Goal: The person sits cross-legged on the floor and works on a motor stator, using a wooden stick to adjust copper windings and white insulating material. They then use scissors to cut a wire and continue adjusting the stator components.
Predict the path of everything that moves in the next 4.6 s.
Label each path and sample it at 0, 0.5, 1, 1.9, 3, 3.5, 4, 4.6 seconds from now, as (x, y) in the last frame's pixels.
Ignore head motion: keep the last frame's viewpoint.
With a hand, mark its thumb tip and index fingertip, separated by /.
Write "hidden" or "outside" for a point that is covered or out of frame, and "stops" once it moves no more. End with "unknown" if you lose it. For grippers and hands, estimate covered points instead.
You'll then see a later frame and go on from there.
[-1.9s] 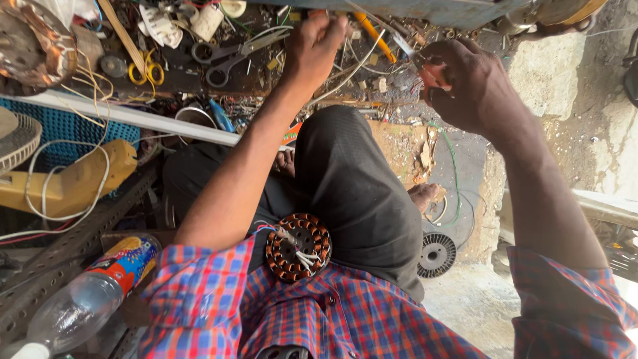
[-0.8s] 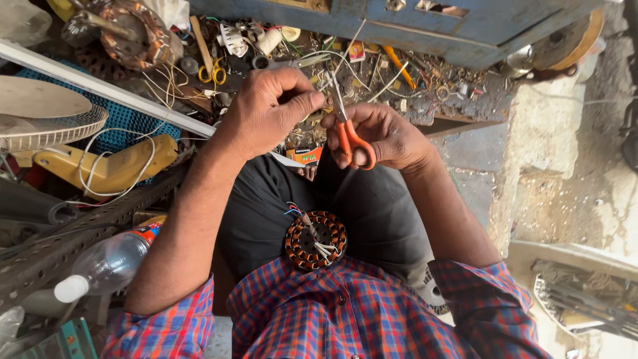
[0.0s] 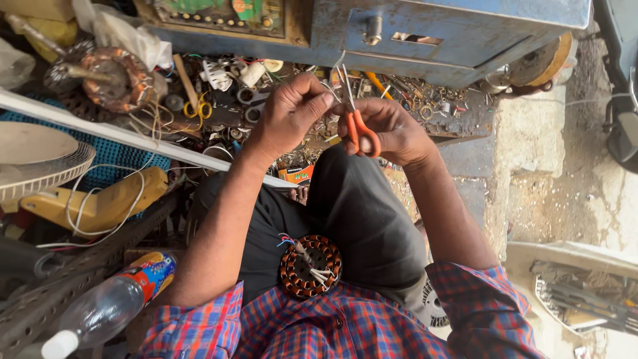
copper-wound motor stator: (310, 266) (310, 266) (310, 266) (304, 257) (379, 306) (383, 307) (385, 304) (384, 302)
orange-handled scissors: (355, 118) (356, 94) (350, 99) hidden hidden hidden hidden hidden
short white wire piece: hidden hidden (186, 128) (281, 265) (379, 310) (393, 313) (405, 328) (402, 325)
left hand: (332, 98)/(323, 106) (341, 127)/(337, 125) (187, 156)/(197, 161) (278, 275)/(276, 270) (370, 308)/(366, 307) (384, 312)/(376, 317) (403, 347)/(405, 335) (389, 327)/(394, 322)
right hand: (365, 145)/(340, 112) (346, 118)/(343, 80) (361, 106)/(366, 115) (298, 243)/(302, 229) (410, 314)/(408, 297) (405, 322)/(405, 309) (408, 328)/(410, 323) (408, 331)/(410, 330)

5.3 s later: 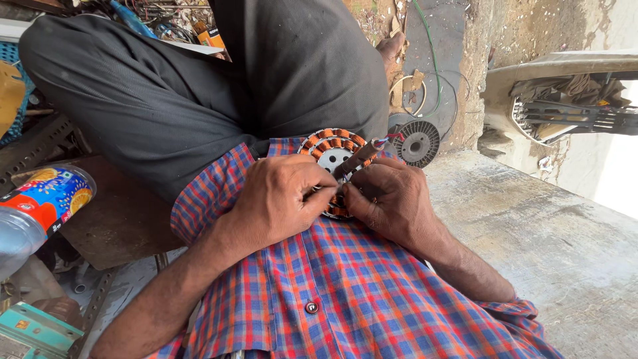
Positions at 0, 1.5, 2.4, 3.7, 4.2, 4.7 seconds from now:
copper-wound motor stator: (337, 172) (344, 174) (338, 174) (309, 138) stops
short white wire piece: hidden (355, 195) (384, 197) hidden hidden hidden
left hand: (331, 188)/(327, 185) (345, 205)/(325, 201) (346, 191)/(342, 185) outside outside outside
right hand: (350, 189)/(352, 179) (411, 194)/(403, 201) (369, 199)/(360, 195) unknown

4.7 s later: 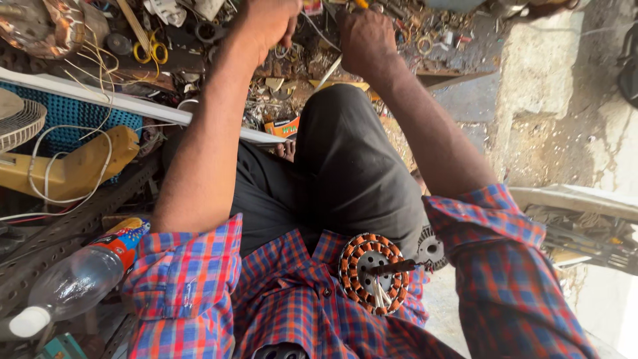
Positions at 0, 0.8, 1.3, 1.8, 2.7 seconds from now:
orange-handled scissors: (337, 28) (341, 35) (332, 14) outside hidden
left hand: (299, 3)/(300, 15) (272, 17)/(279, 28) (296, 1)/outside outside (250, 75)/(249, 80)
right hand: (357, 35)/(352, 25) (355, 51)/(345, 29) (341, 31)/(330, 20) (333, 10)/(324, 14) (291, 227)/(262, 204)

